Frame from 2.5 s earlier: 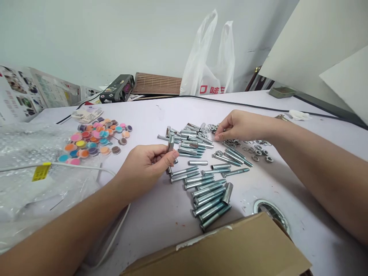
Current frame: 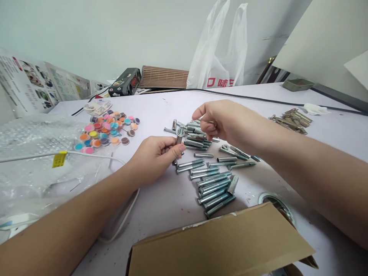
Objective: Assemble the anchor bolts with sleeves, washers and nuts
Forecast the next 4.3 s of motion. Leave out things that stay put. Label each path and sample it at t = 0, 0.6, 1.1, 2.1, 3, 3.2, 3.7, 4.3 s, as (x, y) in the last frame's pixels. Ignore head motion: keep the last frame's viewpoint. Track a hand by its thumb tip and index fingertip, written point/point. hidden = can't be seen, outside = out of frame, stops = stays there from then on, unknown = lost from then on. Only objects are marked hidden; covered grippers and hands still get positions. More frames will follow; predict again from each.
silver hex nut: hidden (181, 132) (181, 138) (179, 124) (185, 129) (179, 123) (184, 131) hidden
right hand: (193, 117)/(198, 123) (186, 125)/(181, 128) (179, 136)/(183, 129) (186, 120)/(208, 145) (192, 105)/(205, 128) (190, 95)/(220, 144) (184, 129)/(184, 140) (189, 137)/(191, 142)

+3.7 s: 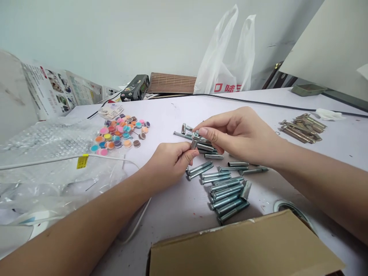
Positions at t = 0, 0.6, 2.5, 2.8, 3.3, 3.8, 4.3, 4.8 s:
silver anchor bolt: (199, 167) (199, 167) (199, 167) (199, 167) (199, 167) (199, 165) (196, 152) (183, 148)
left hand: (196, 151)/(189, 164) (193, 151)/(191, 159) (182, 147)/(178, 158) (192, 166)/(190, 167) (196, 171)/(190, 172) (195, 166)/(189, 169) (195, 158)/(193, 161) (186, 147)/(179, 157)
right hand: (200, 133)/(198, 144) (200, 141)/(204, 146) (255, 123)/(262, 121) (216, 160)/(216, 166) (212, 163)/(211, 164) (212, 162)/(213, 162) (205, 145)/(210, 149) (209, 145)/(208, 146)

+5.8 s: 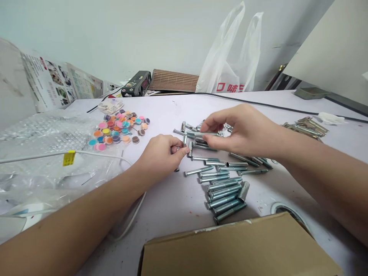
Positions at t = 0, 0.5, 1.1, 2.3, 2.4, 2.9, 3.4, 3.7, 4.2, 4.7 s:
silver metal sleeve: (209, 135) (187, 123) (185, 143) (185, 141) stops
small silver washer: hidden hidden hidden hidden hidden hidden hidden hidden (223, 130) (199, 125)
right hand: (208, 137)/(206, 141) (188, 128)/(184, 137) (218, 113)/(220, 114) (225, 123)/(229, 123) (225, 123)/(225, 124) (228, 123)/(230, 124) (224, 126)/(231, 125) (225, 128)/(227, 126) (226, 131)/(227, 131) (191, 129)/(198, 126)

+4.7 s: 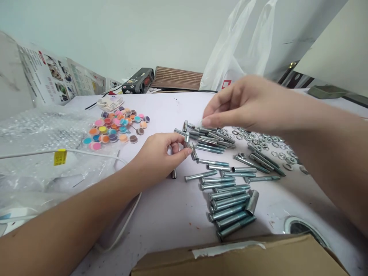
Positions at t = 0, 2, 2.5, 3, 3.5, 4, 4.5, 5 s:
silver metal sleeve: (187, 140) (184, 148) (186, 148) (183, 145) (184, 147) (183, 148) (185, 146) (181, 144)
small silver washer: (202, 125) (186, 141) (188, 141) hidden hidden hidden (188, 140) (183, 139)
silver hex nut: hidden hidden (232, 149) (187, 139) (186, 139) (187, 140) (189, 136) (183, 136)

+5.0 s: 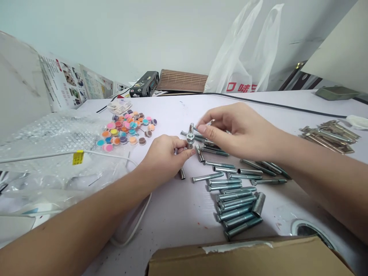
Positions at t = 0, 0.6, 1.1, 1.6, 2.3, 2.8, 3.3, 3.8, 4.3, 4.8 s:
silver anchor bolt: (190, 144) (190, 143) (190, 143) (255, 144) (319, 144) (318, 144) (319, 143) stops
silver metal sleeve: (190, 146) (190, 145) (190, 145) (255, 144) (319, 144) (318, 144) (319, 143) stops
silver metal sleeve: (250, 172) (250, 172) (250, 172) (250, 172) (250, 172) (250, 172) (250, 172) (250, 172) (253, 166) (253, 162)
left hand: (195, 149)/(182, 161) (194, 150)/(182, 161) (195, 150)/(192, 156) (197, 142)/(195, 153) (194, 142)/(190, 154) (196, 142)/(192, 154) (196, 142)/(192, 154) (191, 149)/(192, 155) (193, 151)/(194, 156) (199, 180)/(196, 180)
right hand: (202, 127)/(204, 139) (199, 108)/(228, 148) (191, 138)/(193, 150) unknown

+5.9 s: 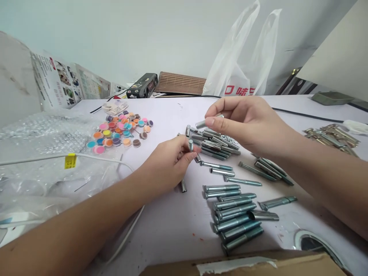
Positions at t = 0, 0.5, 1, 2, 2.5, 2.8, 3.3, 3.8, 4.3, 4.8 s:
silver metal sleeve: (206, 123) (199, 132) (192, 145) (188, 148) stops
small silver washer: hidden hidden hidden hidden hidden hidden hidden (239, 136) (192, 142) (190, 147)
left hand: (198, 152)/(198, 152) (197, 155)/(197, 163) (199, 158)/(197, 156) (199, 158)/(194, 152) (202, 154)/(197, 155) (201, 153)/(196, 157) (200, 153)/(195, 158) (200, 154)/(195, 160) (199, 155)/(195, 160) (200, 156)/(199, 157)
right hand: (202, 124)/(209, 126) (193, 138)/(193, 143) (243, 125)/(252, 132) (238, 137)/(241, 141) (237, 136)/(237, 140) (240, 134)/(243, 143) (242, 140)/(242, 138) (234, 140)/(245, 142) (189, 145)/(219, 154) (191, 142)/(210, 156)

